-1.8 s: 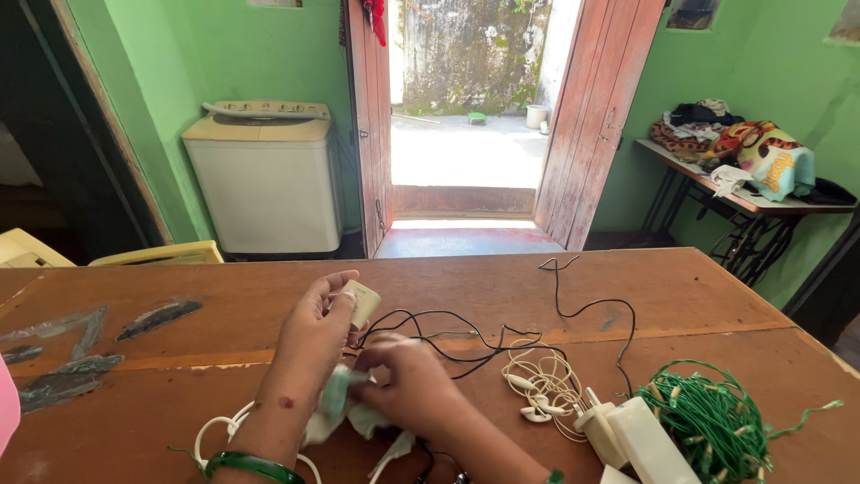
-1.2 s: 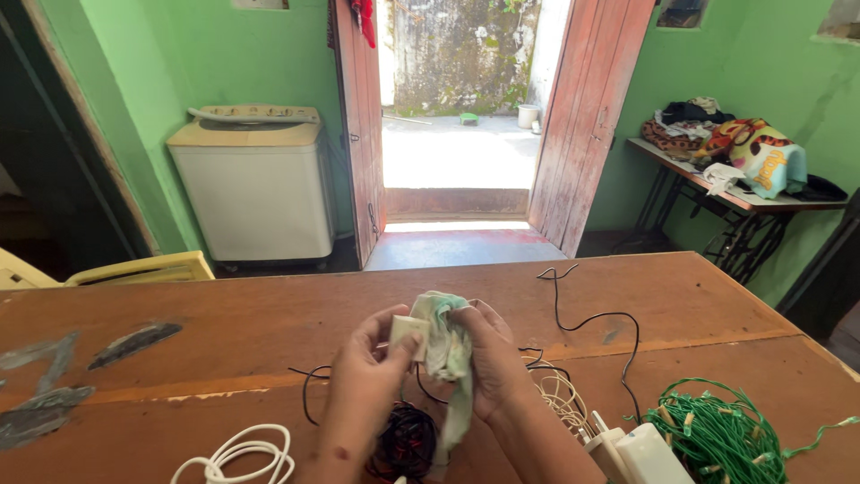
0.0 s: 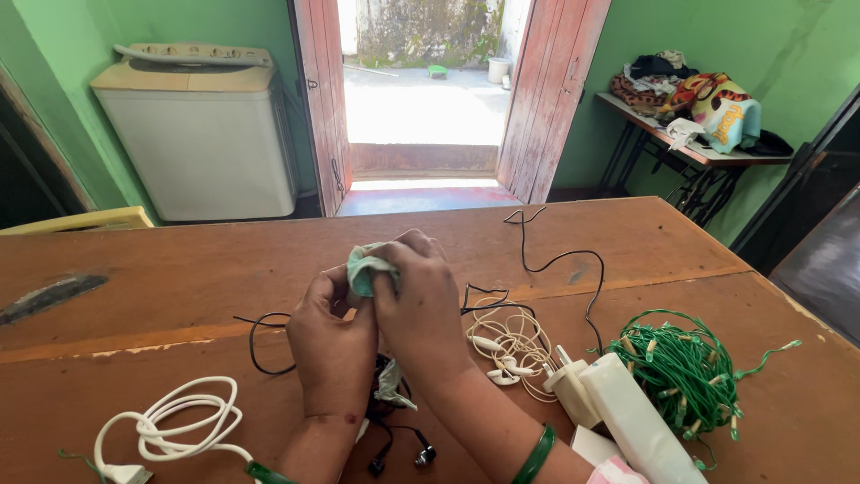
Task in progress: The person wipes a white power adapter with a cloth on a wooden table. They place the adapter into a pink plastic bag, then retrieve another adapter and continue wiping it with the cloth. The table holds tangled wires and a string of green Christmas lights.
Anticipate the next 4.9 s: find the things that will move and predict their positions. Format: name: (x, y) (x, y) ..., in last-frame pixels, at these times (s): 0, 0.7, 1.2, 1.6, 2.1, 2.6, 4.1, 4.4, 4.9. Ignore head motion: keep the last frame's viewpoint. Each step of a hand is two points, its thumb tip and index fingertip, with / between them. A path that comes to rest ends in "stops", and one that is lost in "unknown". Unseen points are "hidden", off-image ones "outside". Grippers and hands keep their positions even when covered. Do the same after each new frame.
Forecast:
white power adapter: hidden (360, 290) (350, 280) (342, 271) (361, 268) (343, 251) (359, 267) (344, 260) (340, 253)
pale green cloth: (370, 274) (379, 276) (360, 264) (361, 269) (384, 281) (366, 259) (376, 310) (362, 305) (351, 304)
left hand: (375, 284)/(360, 269) (372, 278)/(364, 264) (363, 270)/(352, 260) (359, 272)/(347, 257) (377, 269)/(364, 250) (350, 257)/(343, 236) (338, 242)/(356, 270) (325, 244)/(342, 264) (324, 237)/(339, 260)
right hand: (379, 268)/(371, 253) (378, 269)/(379, 252) (372, 263)/(365, 231) (373, 256)/(362, 235) (394, 245)/(367, 250) (378, 246)/(356, 234) (390, 261)/(377, 258) (371, 270)/(363, 260) (367, 277)/(363, 253)

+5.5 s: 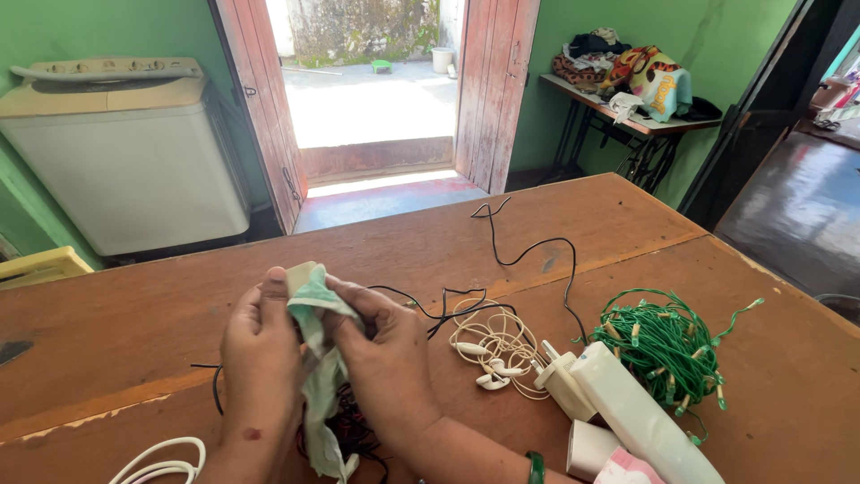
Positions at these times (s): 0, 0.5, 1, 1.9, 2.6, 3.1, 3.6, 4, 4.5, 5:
white power adapter: (301, 281) (304, 280) (292, 271) (332, 282) (333, 302) (339, 288) (362, 288) (325, 277) (332, 290) (312, 289)
pale green cloth: (321, 343) (321, 336) (309, 302) (356, 310) (355, 307) (364, 304) (378, 345) (349, 348) (358, 339) (347, 344)
left hand: (272, 273)/(302, 288) (287, 268)/(291, 246) (296, 275)/(296, 245) (339, 285)/(334, 271) (354, 310)/(341, 298) (355, 295)/(339, 266) (380, 303)/(367, 271) (338, 280)/(319, 267) (356, 298)/(326, 298) (337, 288)/(321, 286)
right hand: (325, 311)/(321, 281) (325, 316)/(313, 285) (326, 325)/(304, 275) (364, 290)/(351, 251) (368, 289)/(370, 254) (379, 269)/(362, 256) (390, 260)/(352, 275) (353, 291)/(357, 276) (368, 279)/(377, 239) (356, 303)/(357, 222)

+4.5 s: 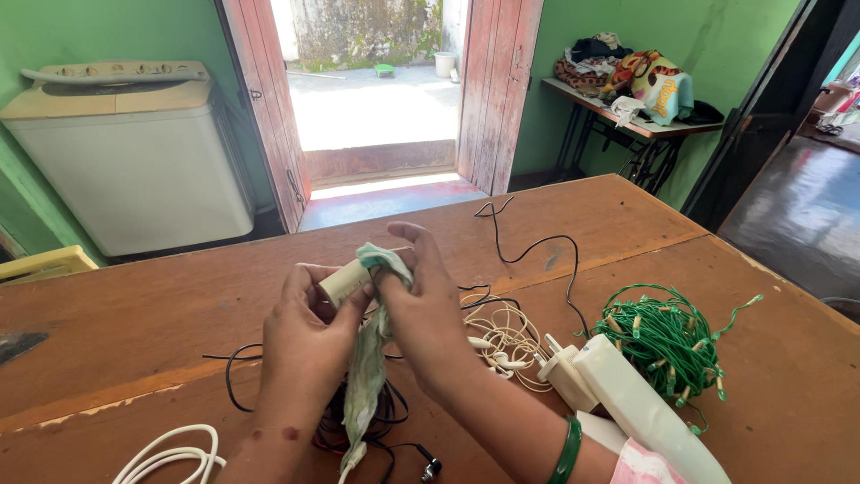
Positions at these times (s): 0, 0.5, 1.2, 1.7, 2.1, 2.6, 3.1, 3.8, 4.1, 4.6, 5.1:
white power adapter: (345, 282) (327, 281) (347, 270) (364, 272) (354, 273) (341, 275) (328, 277) (333, 276) (362, 281) (360, 273) (334, 268)
pale green cloth: (371, 329) (361, 333) (374, 262) (380, 258) (350, 253) (367, 258) (356, 257) (351, 318) (376, 327) (373, 336) (356, 317)
left hand: (369, 290)/(339, 291) (351, 280)/(335, 278) (347, 270)/(367, 262) (363, 275)/(352, 242) (319, 273)/(340, 249) (345, 267)/(369, 256) (332, 269)/(351, 262) (334, 271)/(350, 272) (368, 277)/(378, 268) (365, 280)/(354, 255) (346, 280)/(337, 262)
right hand: (381, 272)/(390, 234) (369, 294)/(372, 216) (377, 282)/(386, 227) (378, 263)/(361, 250) (367, 270)/(337, 248) (392, 246)/(349, 270) (365, 268)/(345, 250) (359, 276)/(349, 237) (387, 244)/(357, 267) (393, 265)/(365, 279) (393, 265)/(362, 275)

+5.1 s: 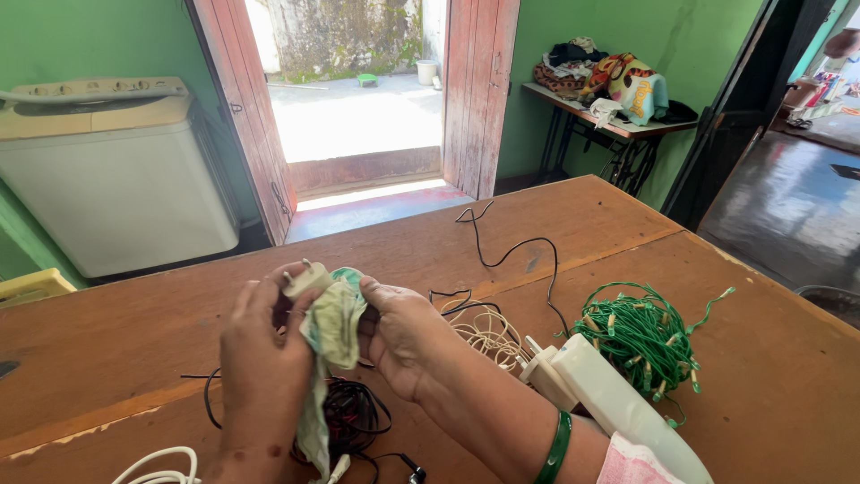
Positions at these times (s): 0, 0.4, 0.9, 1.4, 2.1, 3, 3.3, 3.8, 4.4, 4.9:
white power adapter: (308, 282) (302, 285) (331, 296) (342, 304) (308, 321) (309, 319) (303, 295) (326, 294) (303, 295) (310, 299)
pale green cloth: (333, 329) (339, 337) (357, 327) (368, 325) (339, 365) (336, 385) (349, 353) (360, 341) (344, 362) (340, 367)
left hand: (319, 293)/(311, 276) (303, 285)/(292, 265) (338, 303)/(329, 283) (351, 308)/(346, 304) (292, 278)/(305, 270) (292, 284)/(292, 268) (260, 272)/(329, 320) (306, 292)/(325, 282) (305, 303)/(301, 274) (314, 307)/(308, 285)
right hand: (369, 276)/(338, 288) (362, 274)/(339, 282) (344, 271)/(338, 275) (349, 268)/(346, 269) (316, 295)/(321, 279) (319, 311)/(344, 274) (336, 280)/(351, 233) (355, 271)/(373, 222) (333, 300)/(348, 243) (337, 303)/(358, 242)

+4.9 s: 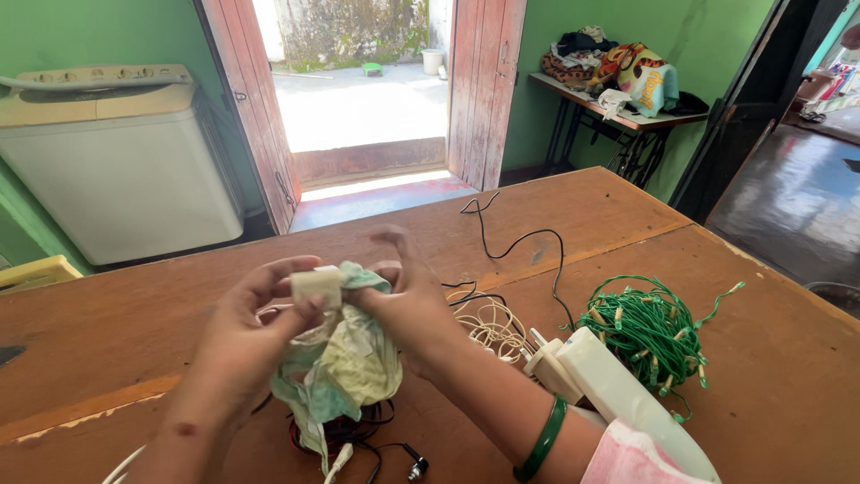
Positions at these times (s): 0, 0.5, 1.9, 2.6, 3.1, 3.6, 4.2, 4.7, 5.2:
white power adapter: (317, 288) (319, 308) (362, 282) (333, 274) (371, 286) (358, 298) (355, 285) (336, 280) (331, 320)
pale green cloth: (347, 356) (362, 352) (366, 356) (352, 324) (371, 349) (358, 377) (367, 379) (362, 384) (346, 385)
left hand: (321, 296)/(315, 273) (342, 315)/(331, 285) (369, 290)/(368, 273) (342, 277)/(352, 267) (365, 291)/(368, 269) (367, 310)/(366, 283) (355, 288)/(367, 281) (351, 302)/(347, 279) (324, 329)/(335, 305)
right hand: (345, 292)/(366, 231) (356, 291)/(357, 238) (387, 249)/(366, 252) (346, 266)/(342, 258) (392, 252)/(359, 266) (374, 247)/(354, 286) (372, 255)/(367, 270) (348, 257)/(337, 261) (337, 260)/(316, 279)

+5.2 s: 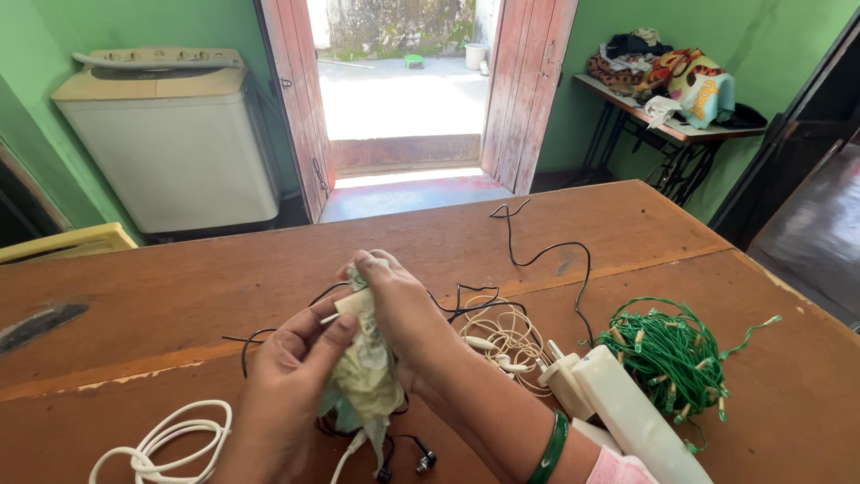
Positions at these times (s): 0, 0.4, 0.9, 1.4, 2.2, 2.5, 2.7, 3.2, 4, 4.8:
white power adapter: (355, 308) (338, 307) (333, 310) (328, 300) (325, 313) (319, 303) (305, 298) (290, 306) (279, 306) (264, 294)
pale green cloth: (364, 370) (360, 378) (356, 387) (338, 375) (340, 401) (341, 390) (331, 387) (314, 372) (309, 328) (269, 314)
left hand: (348, 315)/(359, 293) (316, 310)/(342, 295) (312, 315)/(332, 294) (326, 316)/(328, 291) (324, 324)/(326, 284) (324, 311)/(326, 278) (309, 305)/(307, 277) (304, 313)/(283, 279) (261, 303)/(260, 257) (227, 293)/(285, 283)
right hand: (364, 251)/(344, 268) (360, 237)/(339, 254) (348, 258)/(333, 272) (342, 250)/(335, 282) (341, 270)/(331, 287) (342, 264)/(342, 271) (326, 262)/(312, 289) (318, 285)/(307, 291) (307, 312)/(314, 258) (291, 334)/(286, 251)

